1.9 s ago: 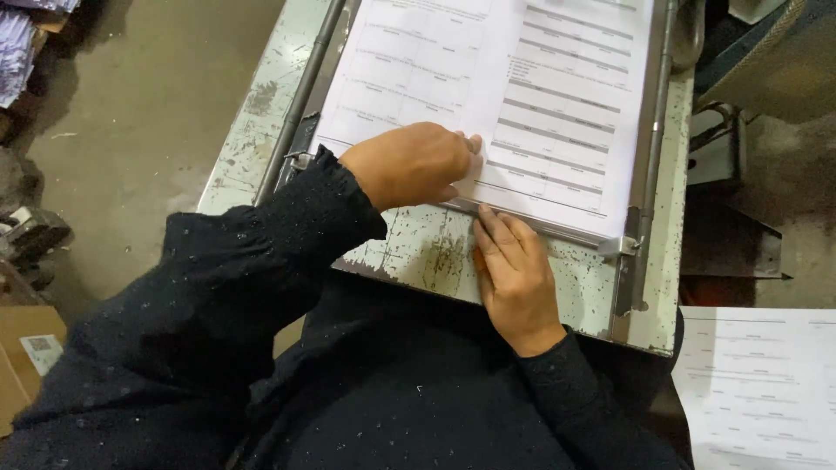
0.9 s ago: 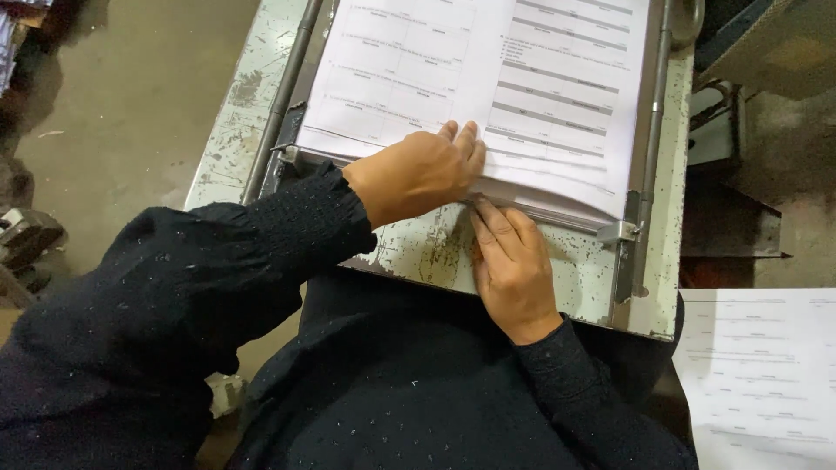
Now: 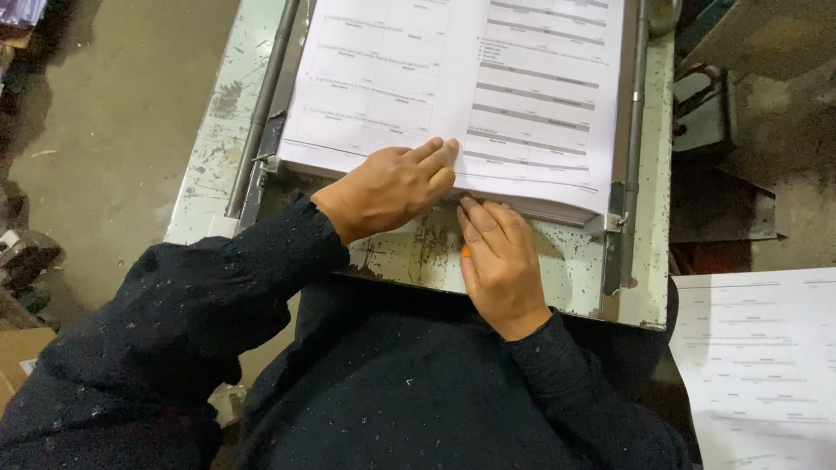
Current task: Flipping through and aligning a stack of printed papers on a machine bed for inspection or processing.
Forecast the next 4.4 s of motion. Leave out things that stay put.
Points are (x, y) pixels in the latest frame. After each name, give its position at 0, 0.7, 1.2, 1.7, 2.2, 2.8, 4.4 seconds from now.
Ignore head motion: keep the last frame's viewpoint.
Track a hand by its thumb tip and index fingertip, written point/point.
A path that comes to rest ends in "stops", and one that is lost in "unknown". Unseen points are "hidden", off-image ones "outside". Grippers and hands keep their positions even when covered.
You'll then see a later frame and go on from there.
stack of printed paper sheets: (460, 68) (450, 61) (449, 57) (452, 60) (453, 48) (459, 40) (431, 24)
left hand: (436, 184)/(445, 170) (439, 185)/(442, 184) (433, 188)/(472, 176) (436, 183)/(482, 174) (426, 183)/(467, 180) (440, 191)/(479, 154) (459, 187)/(498, 140)
right hand: (475, 235)/(459, 211) (567, 258)/(669, 197) (599, 267)/(656, 195) (589, 266)/(647, 202) (577, 260)/(650, 208) (492, 208)/(479, 172) outside

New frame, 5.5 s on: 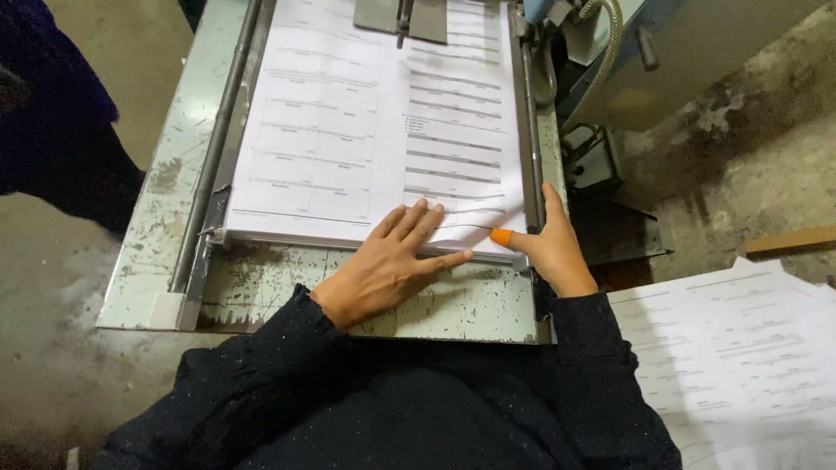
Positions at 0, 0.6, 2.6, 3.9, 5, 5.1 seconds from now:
left hand: (438, 277)/(472, 249) (433, 273)/(454, 236) (433, 272)/(446, 237) (448, 282)/(464, 233) (449, 288)/(469, 243) (449, 286)/(466, 243)
right hand: (491, 233)/(546, 182) (519, 228)/(543, 189) (511, 237)/(531, 179) (520, 243)/(560, 188) (508, 233)/(554, 185) (506, 232)/(554, 185)

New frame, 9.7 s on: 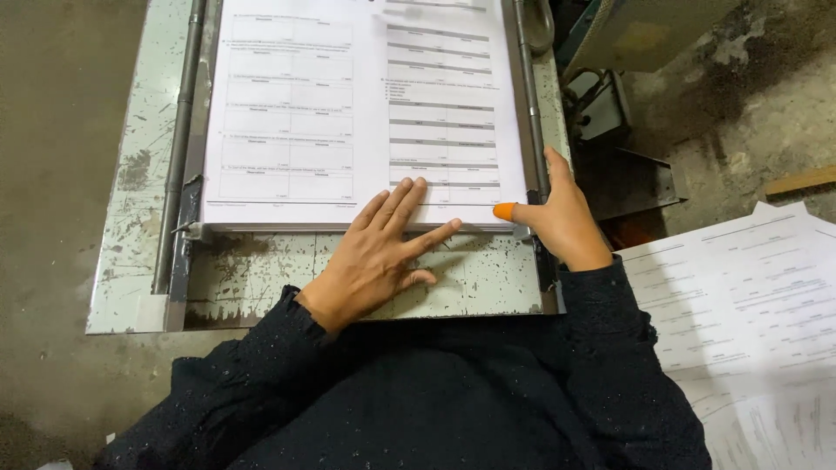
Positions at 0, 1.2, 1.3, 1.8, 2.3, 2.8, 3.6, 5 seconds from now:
left hand: (442, 286)/(460, 219) (445, 283)/(457, 215) (445, 282)/(456, 216) (443, 286)/(457, 220) (439, 284)/(450, 218) (440, 281)/(449, 217) (432, 270)/(449, 227) (439, 288)/(458, 227)
right hand: (506, 212)/(549, 149) (501, 208)/(548, 150) (504, 211)/(548, 152) (496, 204)/(546, 149) (493, 207)/(531, 155) (490, 207)/(546, 153) (393, 370)/(377, 296) (497, 206)/(548, 153)

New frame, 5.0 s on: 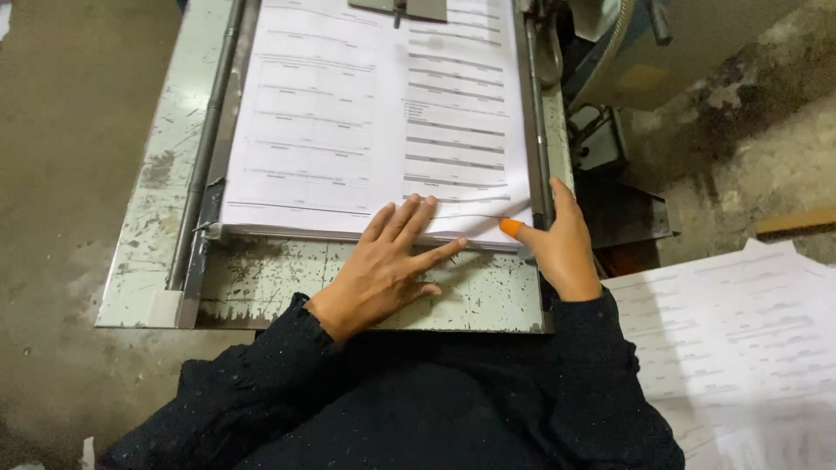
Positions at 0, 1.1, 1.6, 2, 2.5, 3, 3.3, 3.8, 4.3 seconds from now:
right hand: (504, 221)/(554, 175) (510, 224)/(556, 179) (504, 218)/(554, 176) (504, 220)/(555, 178) (508, 223)/(555, 178) (507, 226)/(556, 180) (508, 223)/(556, 182) (510, 225)/(563, 178) (449, 261)/(437, 219)

